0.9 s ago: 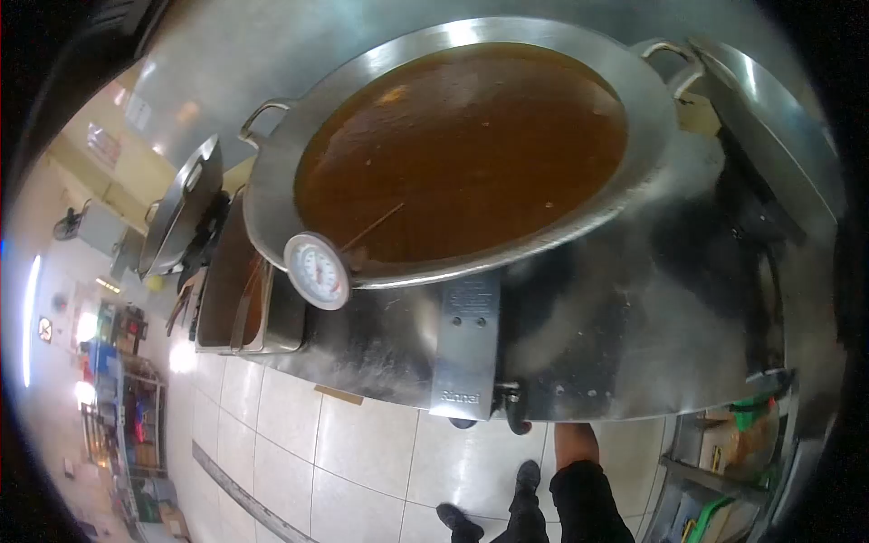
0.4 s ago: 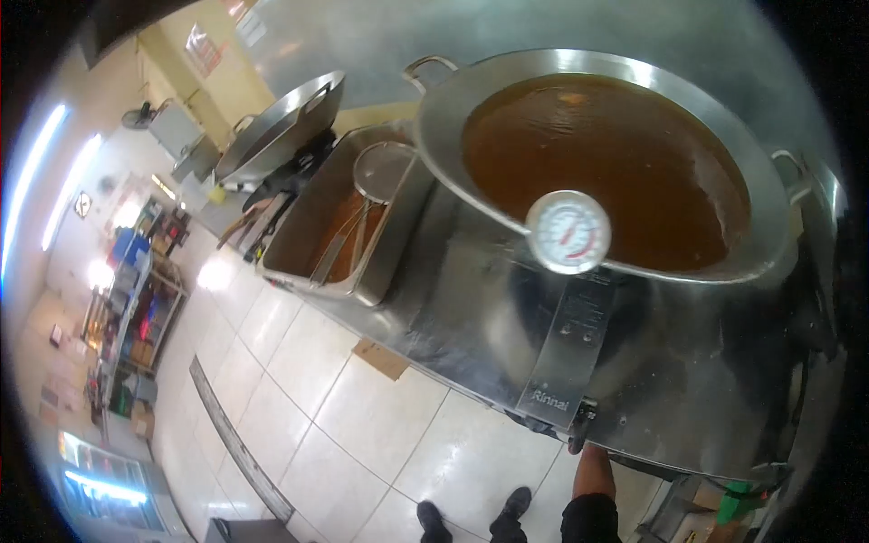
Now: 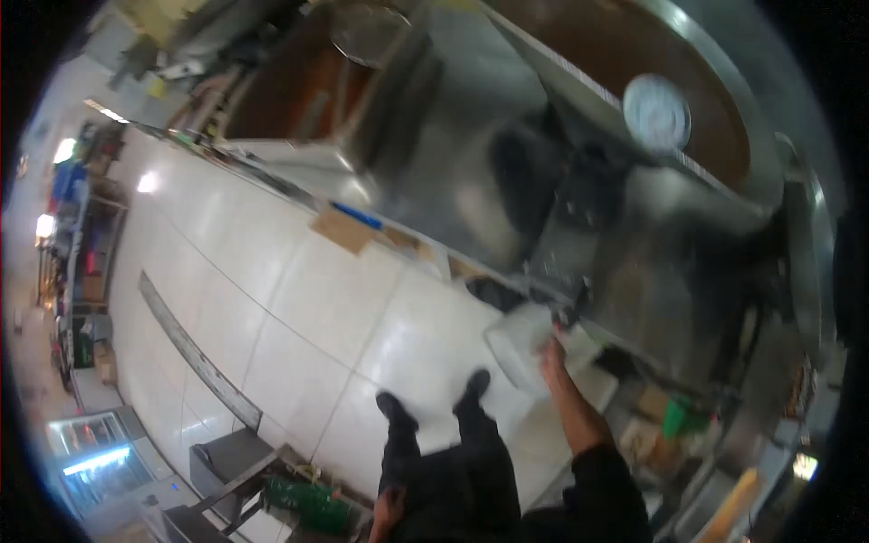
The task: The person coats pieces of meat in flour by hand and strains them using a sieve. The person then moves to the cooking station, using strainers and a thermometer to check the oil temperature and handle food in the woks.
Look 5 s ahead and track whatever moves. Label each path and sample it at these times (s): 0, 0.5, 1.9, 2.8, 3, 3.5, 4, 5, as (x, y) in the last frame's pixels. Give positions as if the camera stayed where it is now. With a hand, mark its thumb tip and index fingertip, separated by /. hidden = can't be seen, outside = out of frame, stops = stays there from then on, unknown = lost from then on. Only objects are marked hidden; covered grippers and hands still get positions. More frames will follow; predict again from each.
white plastic jerrycan: (530, 348) (459, 380) (359, 335) stops
green plastic funnel: hidden (516, 338) (407, 360) (408, 351) (394, 339) (309, 309) (289, 311) (288, 315)
left hand: (403, 493)/(399, 493) (370, 479)/(370, 477) (363, 462)/(365, 467) (366, 466)/(366, 470) (358, 461)/(360, 466) (344, 461)/(349, 465) (342, 462)/(347, 465) (275, 403)/(283, 403)
right hand: (549, 334)/(547, 338) (448, 386)/(452, 390) (420, 372)/(431, 372) (438, 355)/(444, 354) (426, 344)/(431, 341) (343, 316)/(347, 313) (330, 326)/(338, 331) (291, 280)/(306, 275)

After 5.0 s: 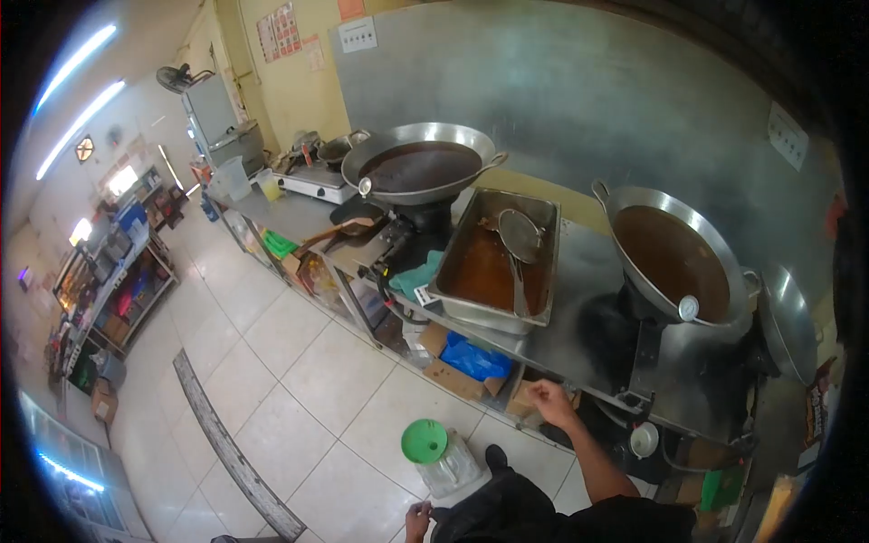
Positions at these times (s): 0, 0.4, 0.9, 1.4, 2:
rectangular steel pan: (497, 262) (497, 262) (499, 258) (495, 286) (481, 335)
long-handled mesh strainer: (517, 244) (517, 244) (517, 244) (519, 265) (524, 292)
left hand: (427, 501)/(427, 504) (491, 337)/(494, 340) (496, 299)/(497, 306) (500, 337)/(494, 345) (458, 393)/(449, 396)
right hand: (528, 392)/(530, 392) (547, 301)/(547, 304) (525, 286)/(531, 288) (519, 324)/(528, 305) (599, 321)/(594, 302)

